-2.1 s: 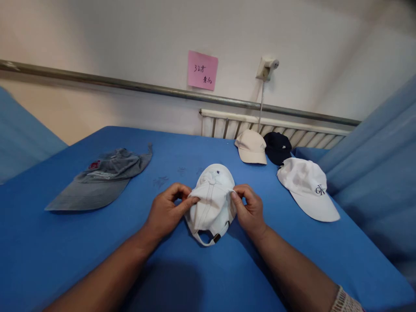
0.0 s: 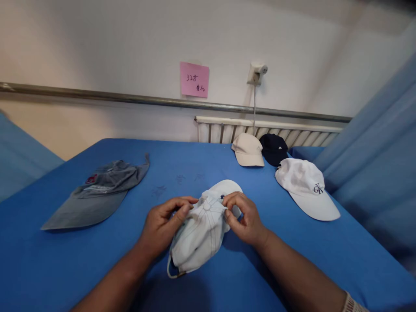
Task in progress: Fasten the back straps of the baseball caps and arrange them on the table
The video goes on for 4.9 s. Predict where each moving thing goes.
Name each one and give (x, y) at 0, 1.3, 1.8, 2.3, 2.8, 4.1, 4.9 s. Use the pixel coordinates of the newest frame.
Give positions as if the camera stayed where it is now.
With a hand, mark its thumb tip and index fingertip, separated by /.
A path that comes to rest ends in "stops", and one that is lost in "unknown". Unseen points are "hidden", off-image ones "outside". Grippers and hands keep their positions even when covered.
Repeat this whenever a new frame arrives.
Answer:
pale blue-white cap with pony logo: (204, 224) (198, 231) (207, 238) (206, 238) (200, 226) (230, 188) (276, 186)
left hand: (191, 207)/(193, 210) (179, 199)/(179, 198) (204, 227)/(206, 222) (205, 217)/(207, 212) (181, 204)/(183, 200) (167, 197)/(170, 194) (194, 213)/(198, 210)
right hand: (229, 212)/(230, 213) (226, 212)/(225, 214) (217, 221)/(217, 220) (214, 223)/(213, 222) (225, 212)/(221, 210) (265, 202)/(266, 201) (290, 218)/(293, 219)

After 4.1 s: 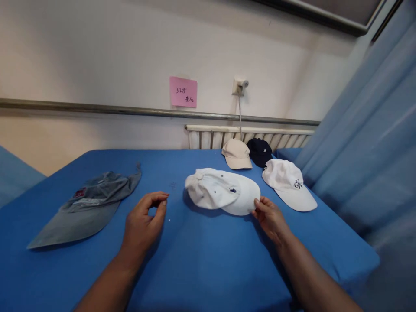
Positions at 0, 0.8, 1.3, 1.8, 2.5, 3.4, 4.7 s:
pale blue-white cap with pony logo: (222, 191) (264, 186) stops
gray denim cap with white lettering: (90, 205) (90, 205) (90, 205) (90, 205) (85, 206) (183, 190) (190, 183)
left hand: (165, 202)/(167, 199) (190, 216)/(194, 214) (192, 222)/(196, 222) (192, 222)/(195, 223) (124, 196)/(109, 191) (162, 202)/(168, 200) (198, 213)/(203, 205)
right hand: (254, 200)/(255, 199) (276, 212)/(279, 213) (272, 208)/(276, 211) (278, 223)/(286, 218) (207, 212)/(202, 210) unknown

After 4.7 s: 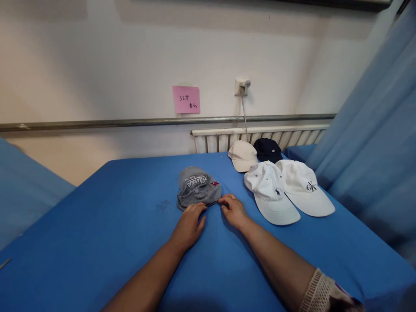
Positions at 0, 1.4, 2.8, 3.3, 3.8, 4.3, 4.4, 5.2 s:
left hand: (205, 219)/(210, 211) (198, 219)/(204, 208) (207, 218)/(207, 221) (206, 217)/(206, 222) (207, 217)/(206, 223) (208, 217)/(209, 221) (208, 217)/(209, 221) (210, 221)/(213, 217)
right hand: (224, 207)/(217, 202) (213, 212)/(215, 210) (214, 213)/(214, 211) (212, 216)/(212, 213) (210, 218)/(214, 214) (209, 218)/(214, 215) (209, 218)/(214, 217) (210, 221)/(214, 219)

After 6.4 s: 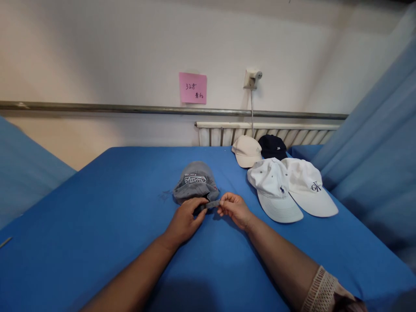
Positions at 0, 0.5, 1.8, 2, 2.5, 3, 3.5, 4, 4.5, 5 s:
left hand: (206, 210)/(209, 202) (210, 213)/(212, 210) (207, 208)/(208, 213) (210, 211)/(212, 216) (209, 211)/(208, 216) (206, 211)/(204, 214) (207, 212)/(205, 216) (207, 213)/(205, 217) (212, 213)/(211, 217) (209, 211)/(208, 217)
right hand: (219, 202)/(222, 204) (214, 208)/(215, 210) (209, 213)/(213, 209) (208, 212)/(214, 211) (209, 210)/(214, 209) (208, 212)/(213, 211) stops

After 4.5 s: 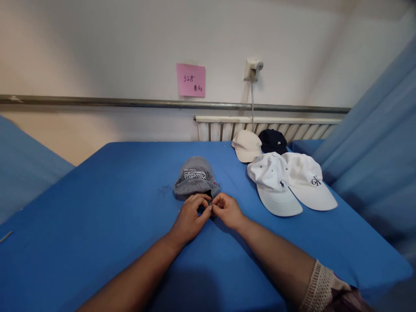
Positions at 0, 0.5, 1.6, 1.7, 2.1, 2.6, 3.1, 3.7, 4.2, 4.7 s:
left hand: (210, 207)/(210, 212) (208, 206)/(207, 211) (206, 206)/(204, 211) (208, 205)/(206, 210) (211, 206)/(209, 209) (207, 201)/(208, 204) (205, 201)/(202, 205) (204, 201)/(201, 205) (204, 202)/(202, 206) (205, 205)/(204, 209)

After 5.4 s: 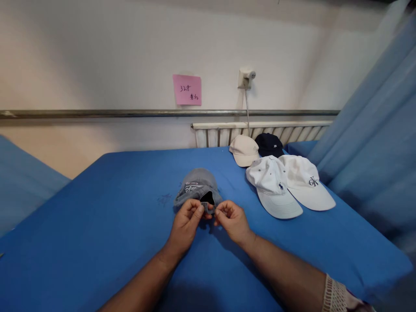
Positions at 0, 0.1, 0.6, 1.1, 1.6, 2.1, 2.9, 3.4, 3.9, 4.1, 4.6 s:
left hand: (204, 207)/(203, 211) (205, 207)/(204, 212) (210, 211)/(208, 208) (209, 215)/(209, 215) (210, 214)/(209, 214) (209, 213)/(206, 216) (211, 212)/(213, 214) (210, 213)/(209, 218) stops

